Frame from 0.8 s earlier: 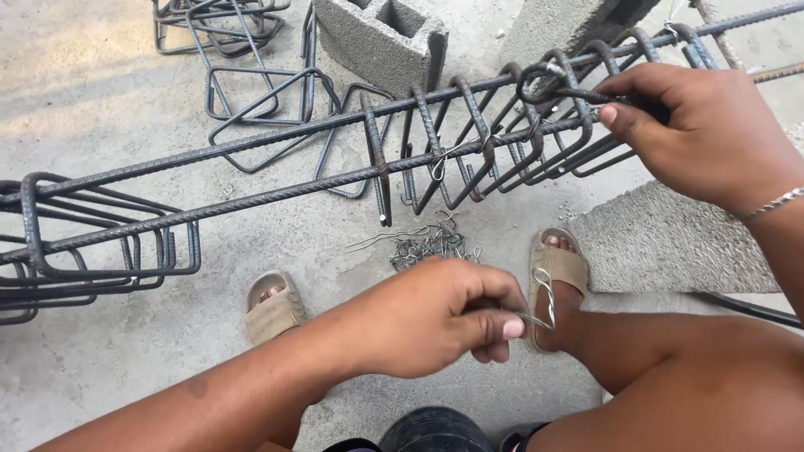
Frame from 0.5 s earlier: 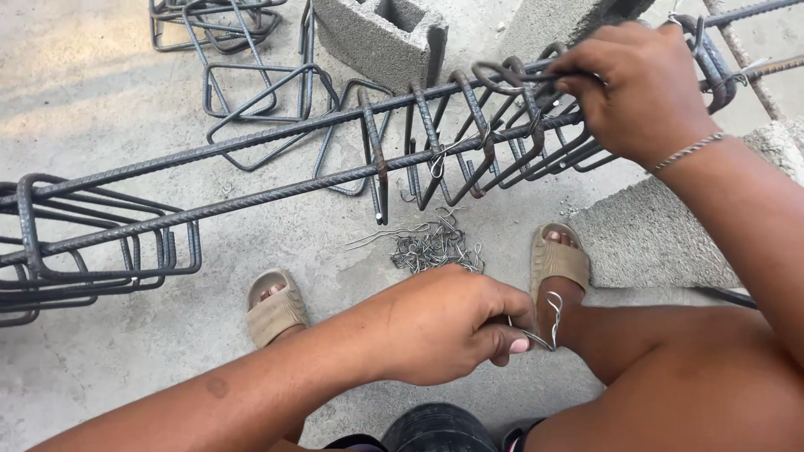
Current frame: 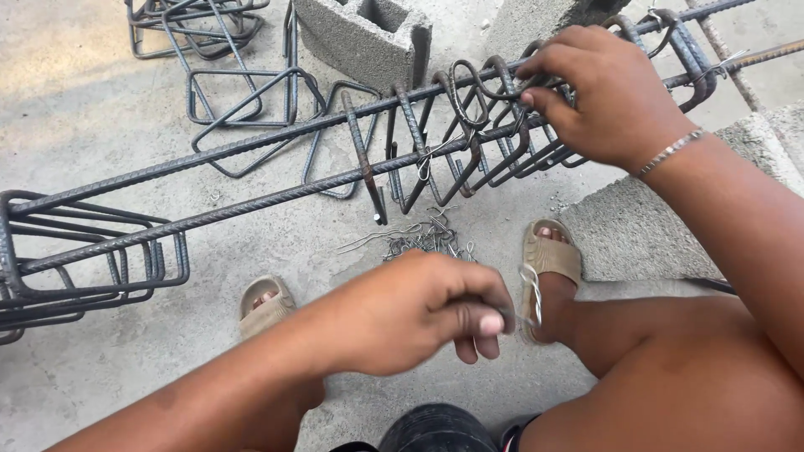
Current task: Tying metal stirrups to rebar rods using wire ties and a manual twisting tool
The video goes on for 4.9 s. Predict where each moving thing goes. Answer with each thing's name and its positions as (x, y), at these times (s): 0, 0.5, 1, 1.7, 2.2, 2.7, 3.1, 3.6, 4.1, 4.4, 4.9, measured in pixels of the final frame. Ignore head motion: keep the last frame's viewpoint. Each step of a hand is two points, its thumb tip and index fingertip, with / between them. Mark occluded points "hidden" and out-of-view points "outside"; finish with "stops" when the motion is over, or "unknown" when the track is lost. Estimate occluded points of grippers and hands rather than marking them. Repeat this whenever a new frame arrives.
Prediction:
looped wire tie: (523, 320) (482, 215) (519, 256) (519, 260) (512, 293) (487, 243) (482, 243) (473, 264) (481, 252) (475, 217) (484, 186)
left hand: (490, 323)/(501, 337) (464, 236)/(480, 269) (573, 332)/(546, 314) (478, 295)/(488, 274) (486, 283)/(479, 310) (446, 252)/(441, 271) (450, 250)/(427, 276) (466, 270)/(454, 302) (467, 261)/(463, 269) (446, 230)/(436, 222) (447, 224)/(451, 229)
right hand: (533, 97)/(529, 77) (529, 245)/(522, 191) (514, 195)/(522, 193) (548, 270)/(544, 265) (546, 285)/(547, 347) (513, 247)/(533, 271) (525, 234)/(509, 272) (493, 269)/(491, 285) (506, 262)/(502, 262) (530, 208)/(503, 219) (546, 149)/(505, 149)

